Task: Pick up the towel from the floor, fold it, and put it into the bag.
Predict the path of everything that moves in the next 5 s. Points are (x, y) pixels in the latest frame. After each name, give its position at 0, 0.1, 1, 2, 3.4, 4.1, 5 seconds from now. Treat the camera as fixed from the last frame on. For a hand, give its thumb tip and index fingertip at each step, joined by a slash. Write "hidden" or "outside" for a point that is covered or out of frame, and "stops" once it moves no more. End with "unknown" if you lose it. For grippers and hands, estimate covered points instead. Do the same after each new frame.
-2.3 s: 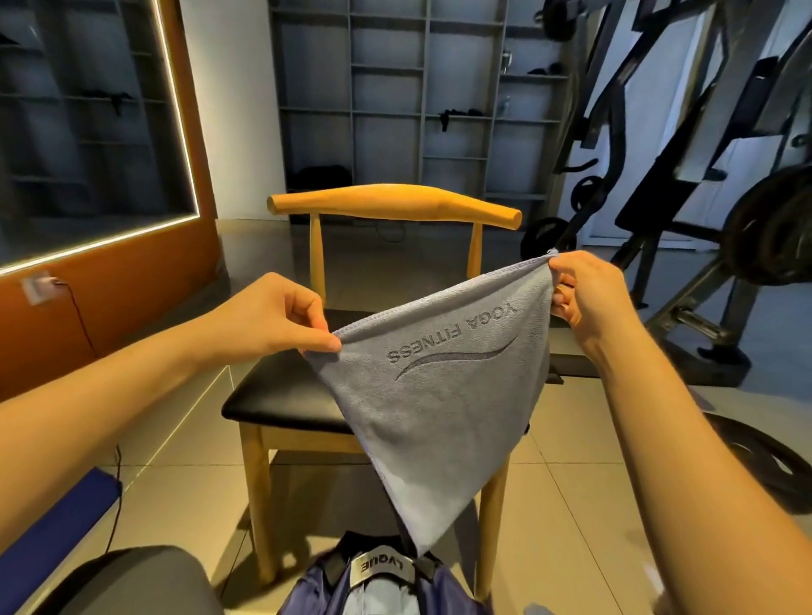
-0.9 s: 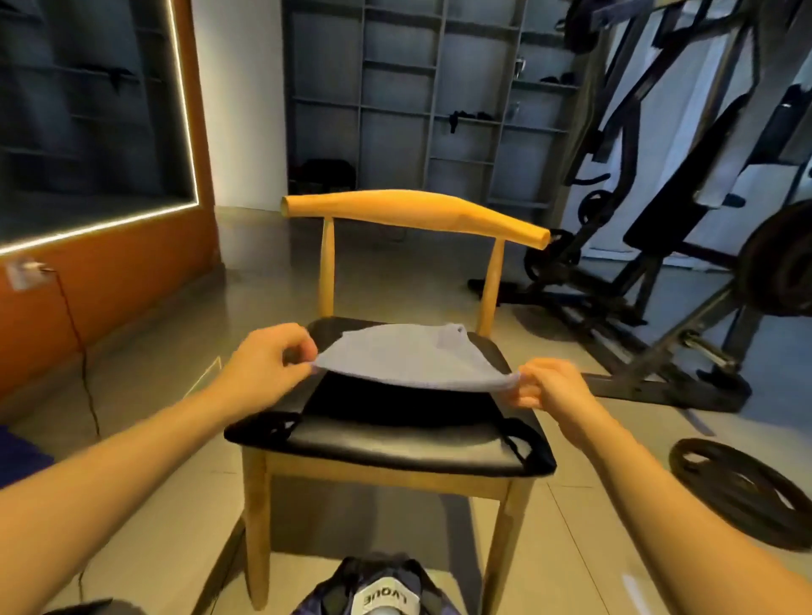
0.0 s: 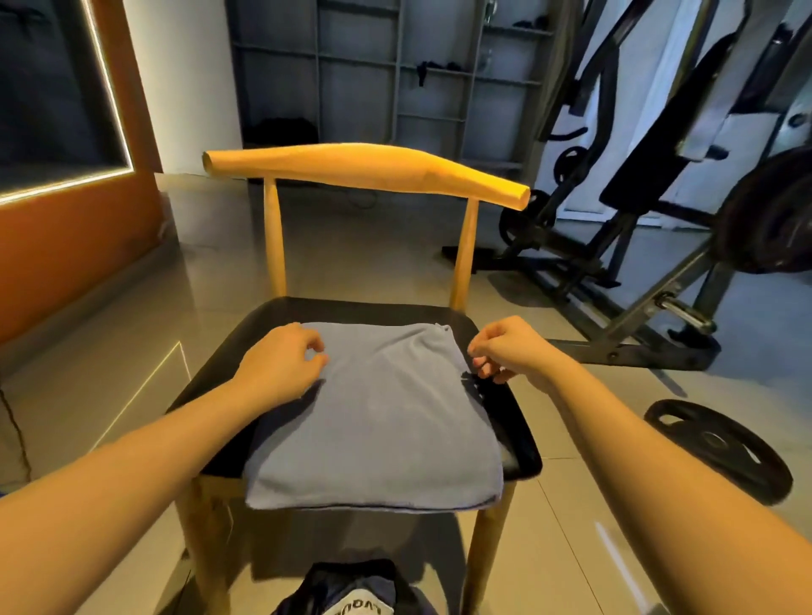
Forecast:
blue-grey yoga towel: (378, 418) (377, 420) (377, 432) (371, 409) (372, 398) (374, 360) (379, 389)
left hand: (328, 350)/(324, 351) (311, 326)/(312, 333) (309, 320)/(300, 326) (302, 308)/(299, 314) (311, 306)/(299, 308) (298, 273)/(299, 275) (271, 423)/(267, 426)
right hand: (476, 350)/(472, 357) (467, 337)/(461, 343) (459, 322)/(461, 325) (451, 313)/(448, 312) (447, 308)/(451, 311) (461, 280)/(459, 283) (486, 391)/(484, 392)

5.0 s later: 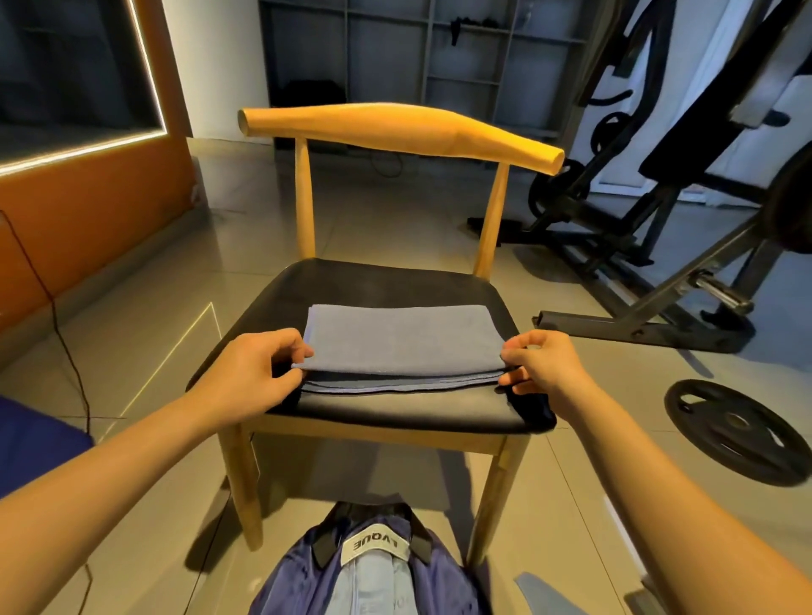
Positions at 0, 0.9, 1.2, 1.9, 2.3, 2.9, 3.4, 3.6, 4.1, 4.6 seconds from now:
blue-grey yoga towel: (402, 345) (398, 349) (401, 351) (371, 335) (358, 349) (369, 326) (356, 308) (367, 272) (395, 182) (391, 331)
left hand: (303, 369)/(299, 370) (329, 323)/(314, 302) (334, 317)/(317, 320) (288, 344)/(284, 344) (279, 344)/(264, 350) (282, 327)/(282, 324) (295, 249)/(308, 238) (315, 161)/(322, 171) (334, 148)/(341, 146) (344, 377)/(349, 374)
right hand: (505, 352)/(504, 353) (495, 345)/(509, 351) (483, 348)/(498, 355) (453, 272)/(459, 268) (459, 320)/(449, 318) (289, 406)/(321, 353) (377, 260)/(382, 263) (414, 181)/(419, 192) (457, 159)/(463, 159) (431, 384)/(436, 383)

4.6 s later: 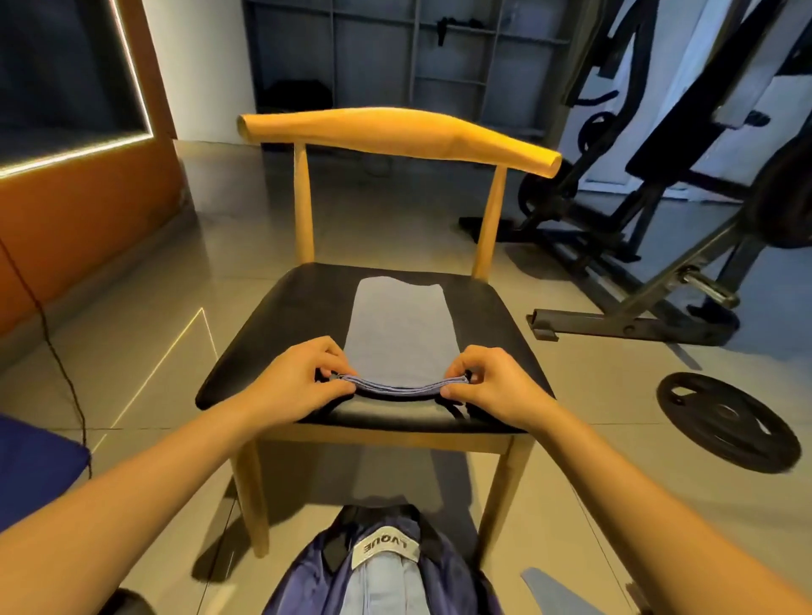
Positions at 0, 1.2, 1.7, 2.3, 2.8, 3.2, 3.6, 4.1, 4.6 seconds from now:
left hand: (355, 384)/(360, 380) (360, 364)/(364, 360) (360, 355)/(362, 359) (356, 351)/(347, 373) (364, 369)/(363, 348) (356, 340)/(353, 346) (370, 359)/(363, 335) (376, 330)/(370, 317) (377, 332)/(377, 325)
right hand: (442, 388)/(446, 387) (449, 375)/(450, 375) (449, 360)/(454, 362) (454, 363)/(460, 376) (442, 369)/(444, 364) (441, 347)/(444, 344) (433, 351)/(438, 361) (425, 350)/(426, 331) (424, 336)/(436, 327)

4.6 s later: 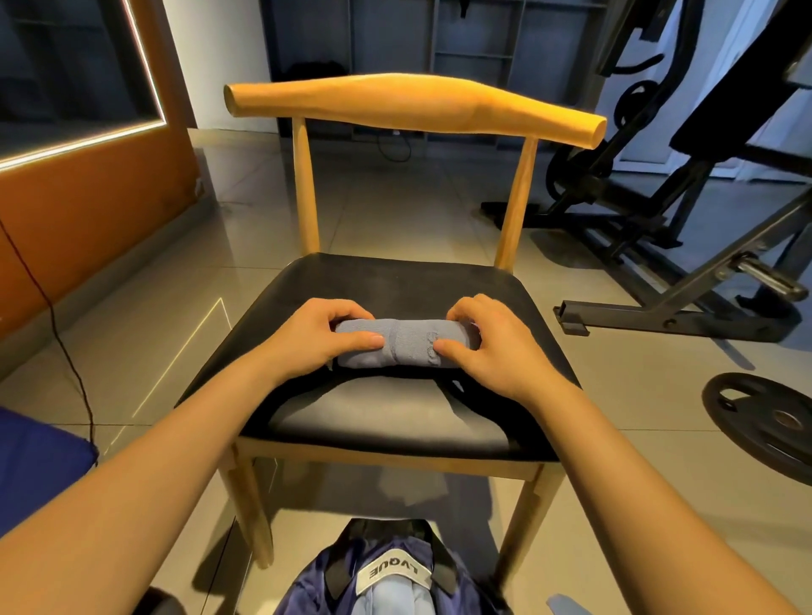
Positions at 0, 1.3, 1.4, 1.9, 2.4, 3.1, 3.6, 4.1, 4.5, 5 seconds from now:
blue-grey yoga towel: (403, 344) (419, 376) (429, 419) outside outside outside outside outside outside hidden
left hand: (380, 336)/(380, 327) (402, 373)/(388, 358) (405, 407)/(398, 386) outside/(413, 594) outside outside outside outside outside outside
right hand: (436, 341)/(450, 330) (461, 363)/(466, 349) (449, 398)/(454, 344) outside outside outside outside outside outside outside

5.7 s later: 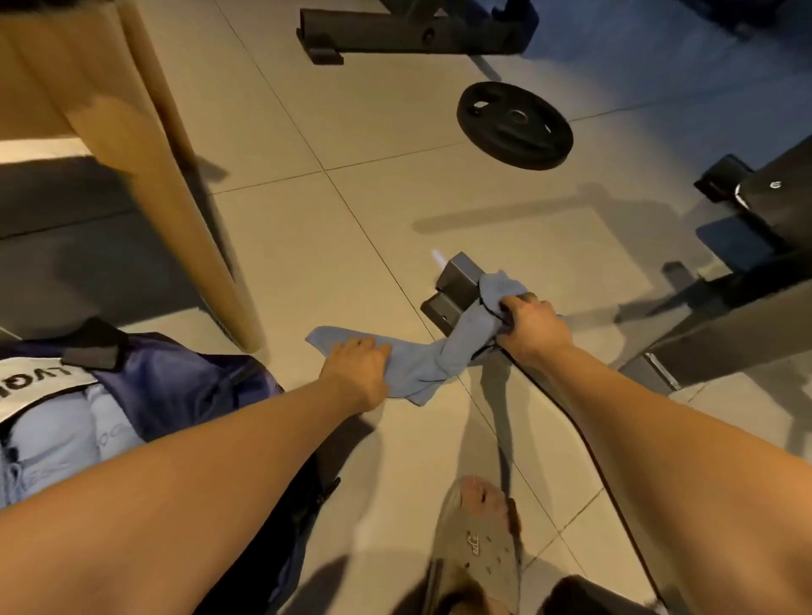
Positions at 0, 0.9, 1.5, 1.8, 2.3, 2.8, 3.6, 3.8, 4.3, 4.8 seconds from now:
blue-grey yoga towel: (434, 355) (478, 423) hidden hidden hidden hidden hidden hidden hidden hidden
left hand: (385, 381)/(383, 350) (428, 247)/(448, 142) unknown
right hand: (507, 331)/(508, 307) (509, 231)/(493, 256) unknown

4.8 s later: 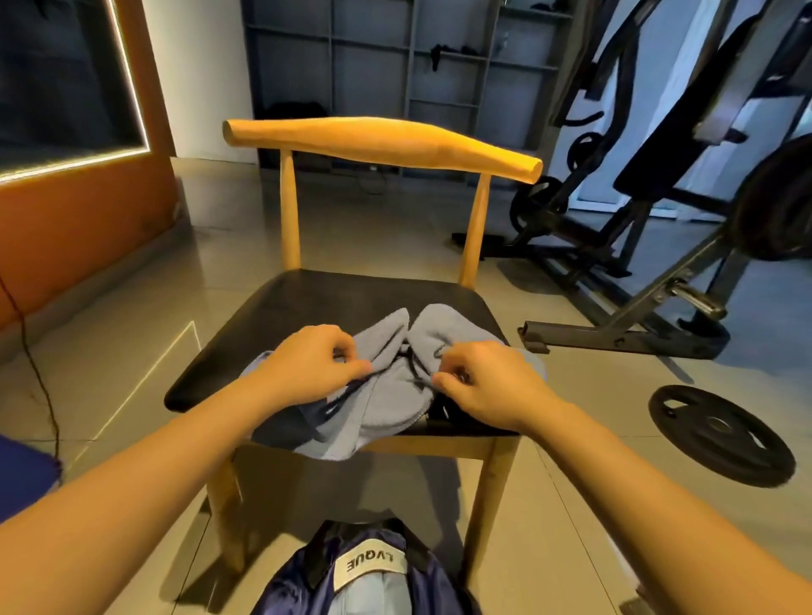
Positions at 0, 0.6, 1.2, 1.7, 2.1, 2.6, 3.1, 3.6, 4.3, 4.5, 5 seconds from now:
blue-grey yoga towel: (387, 380) (391, 380) (388, 365) (402, 372) (397, 380) (400, 385) (401, 383) (398, 379) (398, 376) (416, 361) (463, 326)
left hand: (366, 363)/(347, 374) (359, 351)/(352, 353) (365, 278)/(372, 273) (395, 301)/(390, 303) (392, 319)/(397, 298) (398, 305)/(403, 295) (390, 300)/(394, 293) (387, 298)/(391, 289) (394, 302)/(388, 285) (392, 335)/(389, 333) (478, 350)/(486, 354)
right hand: (436, 374)/(455, 387) (469, 328)/(465, 319) (443, 275)/(441, 285) (428, 317)/(411, 295) (421, 310)/(419, 300) (409, 309)/(414, 296) (414, 313)/(403, 295) (400, 304)/(402, 308) (408, 286)/(410, 296) (457, 255)/(448, 268) (521, 272)/(500, 272)

